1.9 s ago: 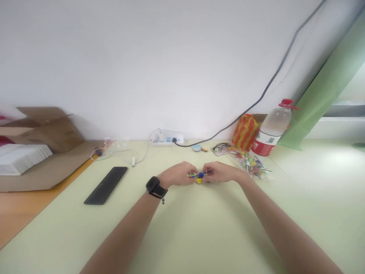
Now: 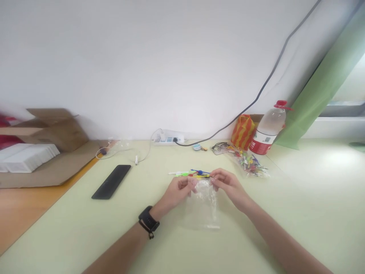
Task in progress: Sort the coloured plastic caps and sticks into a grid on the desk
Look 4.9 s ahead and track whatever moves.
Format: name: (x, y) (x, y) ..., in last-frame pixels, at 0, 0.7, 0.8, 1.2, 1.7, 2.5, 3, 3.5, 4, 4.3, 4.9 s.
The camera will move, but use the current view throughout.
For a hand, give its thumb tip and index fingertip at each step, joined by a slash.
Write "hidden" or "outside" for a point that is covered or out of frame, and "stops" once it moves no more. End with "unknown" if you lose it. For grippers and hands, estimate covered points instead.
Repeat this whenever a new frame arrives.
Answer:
clear plastic bag: (202, 204) (194, 181) (197, 178) (200, 190) (200, 179) (195, 159) (200, 166) (202, 167) (204, 167) (203, 167) (208, 160)
left hand: (199, 182)/(199, 191) (177, 166)/(178, 167) (180, 167)/(178, 167) (197, 185)/(197, 181) (197, 179)/(200, 172) (181, 144)/(202, 151) (175, 142)/(209, 159) (176, 143)/(208, 157) (173, 141)/(206, 155) (174, 143)/(207, 158) (181, 143)/(186, 135)
right hand: (211, 179)/(211, 178) (209, 190)/(207, 177) (215, 180)/(213, 172) (216, 179)/(217, 171) (215, 171)/(213, 174) (209, 143)/(195, 158) (211, 144)/(193, 163) (210, 145)/(190, 161) (209, 141)/(186, 168) (213, 144)/(187, 169) (222, 146)/(186, 153)

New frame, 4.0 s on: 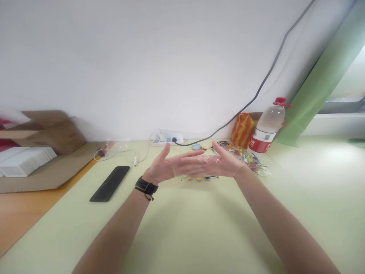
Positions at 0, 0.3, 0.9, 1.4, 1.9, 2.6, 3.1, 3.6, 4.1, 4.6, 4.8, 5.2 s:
clear plastic bag: (204, 166) (203, 167) (208, 159) (204, 160) (193, 155) (177, 151) (176, 158) (182, 165) (184, 167) (185, 167) (182, 166) (179, 165)
blue plastic cap stick: (200, 172) (200, 172) (200, 172) (200, 172) (200, 172) (200, 172) (204, 154) (204, 142) (199, 158) (186, 166) (180, 168) (177, 167)
left hand: (171, 140)/(206, 154) (173, 142)/(207, 157) (180, 142)/(185, 134) (207, 179)/(212, 152) (193, 168)/(198, 144) (177, 163)/(177, 143) (176, 162)/(181, 152) (184, 163)/(192, 163) (189, 169)/(196, 164) (186, 163)/(196, 162) (182, 161)/(193, 160) (175, 154)/(190, 156)
right hand: (209, 140)/(186, 168) (213, 143)/(187, 169) (222, 144)/(185, 153) (213, 138)/(189, 156) (201, 144)/(190, 150) (205, 168)/(207, 169) (208, 153)/(209, 156) (212, 140)/(209, 140) (206, 153)/(203, 151) (204, 146)/(204, 148) (202, 156)/(202, 160) (195, 173)/(195, 174)

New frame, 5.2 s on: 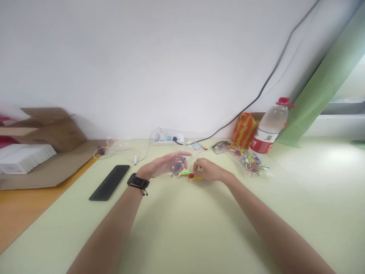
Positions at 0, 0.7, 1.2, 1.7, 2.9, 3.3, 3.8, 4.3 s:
clear plastic bag: (180, 165) (181, 167) (186, 171) (188, 170) (187, 171) (188, 171) (186, 170) (174, 160)
blue plastic cap stick: (178, 167) (178, 170) (183, 175) (185, 175) (184, 174) (184, 176) (182, 175) (171, 163)
green plastic cap stick: (186, 173) (213, 139) (195, 159) (191, 164) (193, 167) (196, 167) (187, 172) (175, 160)
left hand: (176, 153)/(191, 156) (174, 148)/(192, 162) (184, 161)/(201, 165) (185, 161)/(201, 163) (190, 166)/(202, 161) (194, 169)/(203, 160) (194, 163)/(204, 162) (177, 149)/(184, 156)
right hand: (196, 173)/(196, 174) (224, 136)/(221, 136) (204, 150)/(200, 152) (197, 152)/(198, 161) (204, 163)/(210, 169) (202, 157)/(204, 164) (198, 162)/(197, 164) (204, 147)/(200, 145)

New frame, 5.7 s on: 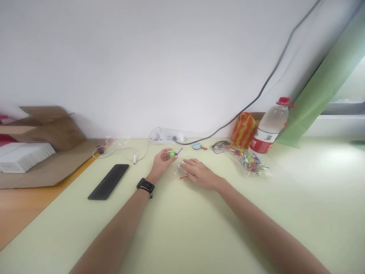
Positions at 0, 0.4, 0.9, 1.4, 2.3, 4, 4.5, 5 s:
clear plastic bag: (175, 158) (176, 164) (177, 161) (183, 163) (199, 178) hidden (196, 174) (199, 173)
blue plastic cap stick: (176, 155) (180, 164) (180, 162) (185, 163) (205, 178) hidden hidden (199, 176)
green plastic cap stick: (172, 155) (176, 163) (176, 160) (180, 162) (196, 176) hidden (194, 176) hidden
red plastic cap stick: (184, 177) (184, 177) (188, 177) (192, 176) (216, 145) hidden hidden (202, 172)
white plastic cap stick: (177, 170) (177, 170) (174, 180) (186, 180) (215, 136) (202, 158) (197, 167) (197, 163)
left hand: (179, 158)/(175, 151) (178, 157)/(176, 152) (182, 165)/(179, 155) (188, 164)/(187, 160) (204, 180)/(204, 175) unknown
right hand: (187, 173)/(179, 169) (184, 176)/(179, 173) (181, 182)/(173, 184) (192, 179)/(188, 184) (215, 131)/(216, 127) (201, 156)/(197, 156) (200, 174)/(201, 172) (206, 158)/(206, 162)

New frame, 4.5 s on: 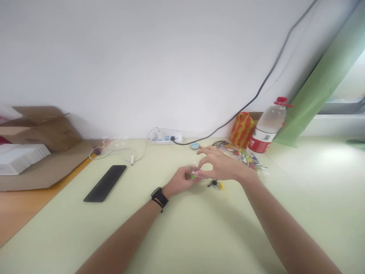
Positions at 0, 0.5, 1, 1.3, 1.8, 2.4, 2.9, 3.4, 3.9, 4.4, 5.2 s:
clear plastic bag: (194, 174) (197, 173) (194, 172) (194, 173) (190, 164) (189, 167) (191, 168) (192, 166) (192, 170) (194, 171) (191, 170)
blue plastic cap stick: hidden (197, 176) (198, 177) (196, 177) (189, 173) (192, 176) (195, 178) (193, 177) (193, 177) (195, 179) (189, 175)
green plastic cap stick: (193, 177) hidden hidden hidden (187, 175) (188, 176) (190, 178) (188, 176) (189, 177) (191, 178) (185, 175)
red plastic cap stick: hidden (201, 172) (199, 174) (199, 175) (192, 173) (193, 174) (194, 175) (192, 172) (193, 173) (195, 174) (190, 172)
white plastic cap stick: (194, 168) (196, 164) (189, 169) (190, 169) (188, 149) hidden hidden hidden hidden hidden hidden
left hand: (204, 178)/(203, 178) (199, 173)/(198, 168) (200, 174)/(201, 172) (200, 173)/(200, 172) (187, 151)/(187, 145) (187, 154)/(195, 152) (187, 154)/(193, 152) (186, 154)/(192, 152) (193, 165)/(193, 165) (191, 162)/(191, 166) (189, 163)/(190, 167)
right hand: (198, 175)/(200, 173) (204, 158)/(205, 163) (196, 170)/(194, 167) (197, 161)/(193, 153) (201, 152)/(195, 154) (189, 172)/(184, 168) (196, 168)/(192, 171) (199, 159)/(199, 161) (203, 168)/(200, 173) (204, 166)/(201, 169) (206, 169)/(198, 172)

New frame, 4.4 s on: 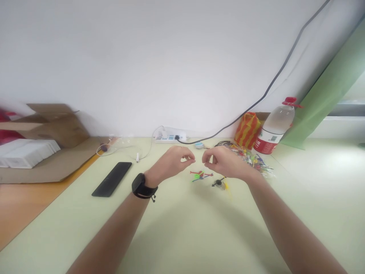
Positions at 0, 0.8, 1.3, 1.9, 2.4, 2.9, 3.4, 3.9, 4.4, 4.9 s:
blue plastic cap stick: (201, 177) (195, 173) (201, 181) (204, 180) (198, 177) (198, 175) (199, 175) (197, 175) (194, 175) (196, 178)
right hand: (210, 165)/(206, 168) (212, 169)/(203, 171) (209, 166)/(205, 170) (209, 157)/(205, 157) (204, 159)/(198, 160) (210, 150)/(205, 153) (210, 154)/(202, 154) (205, 157)/(200, 160) (202, 164)/(204, 173) (197, 172)/(196, 166)

